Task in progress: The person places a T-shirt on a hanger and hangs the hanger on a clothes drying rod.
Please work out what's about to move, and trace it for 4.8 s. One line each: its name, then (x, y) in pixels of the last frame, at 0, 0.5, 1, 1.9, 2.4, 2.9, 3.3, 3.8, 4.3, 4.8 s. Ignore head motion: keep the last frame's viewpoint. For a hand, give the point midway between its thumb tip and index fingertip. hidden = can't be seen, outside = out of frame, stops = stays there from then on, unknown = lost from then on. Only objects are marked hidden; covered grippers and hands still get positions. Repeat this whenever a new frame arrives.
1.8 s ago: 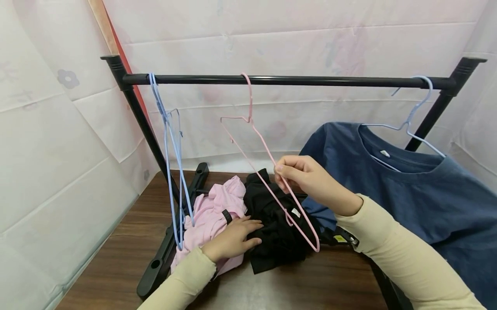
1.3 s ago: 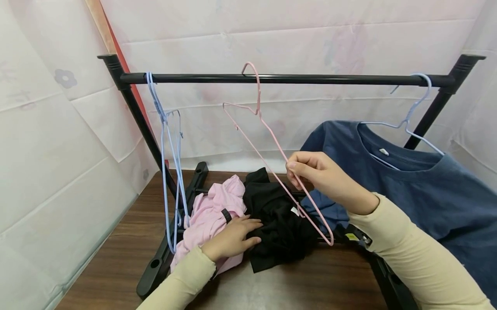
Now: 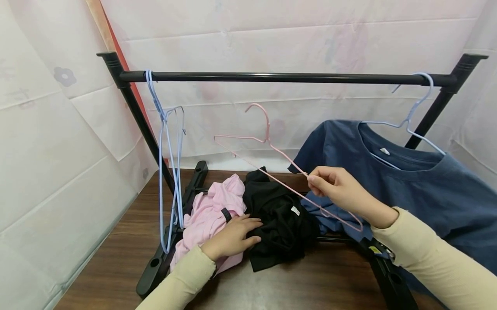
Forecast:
pink wire hanger: (278, 158) (283, 160) (295, 162) (317, 158) (317, 158) (314, 159) (316, 160) (317, 158) (320, 161) (323, 164)
right hand: (304, 185) (311, 184) (320, 187) (342, 189) (345, 192) (343, 193) (344, 193) (346, 194) (350, 196) (354, 200)

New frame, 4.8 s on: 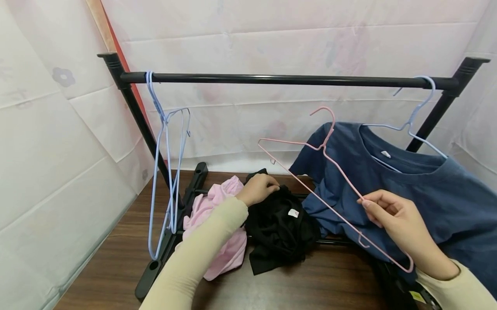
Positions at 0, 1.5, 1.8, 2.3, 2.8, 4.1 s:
pink wire hanger: (324, 166) (325, 181) (324, 184) (323, 186) (327, 182) (313, 165)
black T-shirt: (280, 224) (278, 221) (278, 221) (277, 220) (277, 219) (275, 214)
left hand: (274, 189) (249, 168) (245, 166) (243, 162) (245, 158) (262, 149)
right hand: (355, 203) (363, 224) (364, 226) (363, 227) (363, 221) (343, 205)

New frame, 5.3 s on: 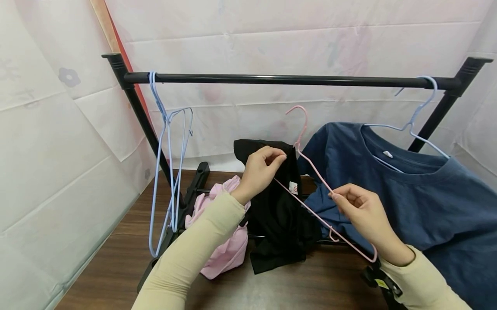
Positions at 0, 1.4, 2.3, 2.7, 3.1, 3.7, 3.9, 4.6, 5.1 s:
pink wire hanger: (300, 160) (290, 160) (288, 157) (286, 155) (284, 154) (279, 151) stops
left hand: (280, 156) (270, 144) (269, 148) (267, 148) (265, 147) (262, 146) stops
right hand: (326, 197) (321, 200) (324, 197) (332, 192) (334, 190) (304, 208) (299, 214) (298, 228) (303, 227)

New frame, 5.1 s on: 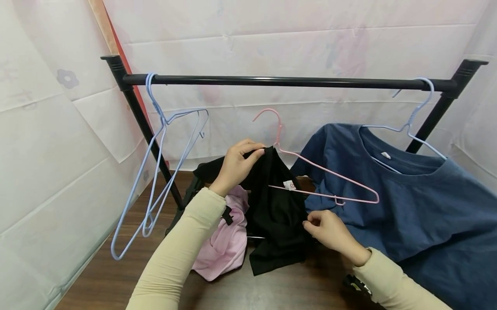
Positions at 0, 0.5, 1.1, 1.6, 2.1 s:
pink wire hanger: (277, 152) (275, 151) (271, 147) stops
right hand: (301, 228) (311, 211) (318, 205) (314, 214) (325, 200)

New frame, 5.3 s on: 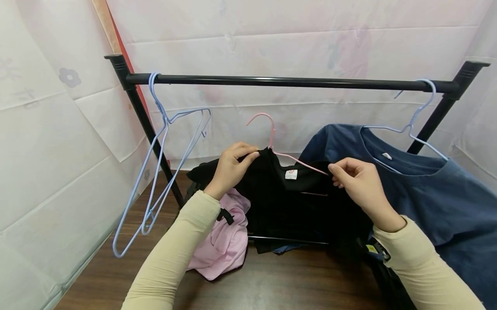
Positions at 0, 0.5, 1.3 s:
pink wire hanger: (271, 152) (267, 149) (258, 139)
black T-shirt: (295, 207) (295, 203) (294, 195)
left hand: (253, 152) (249, 149) (241, 141)
right hand: (323, 170) (329, 169) (347, 162)

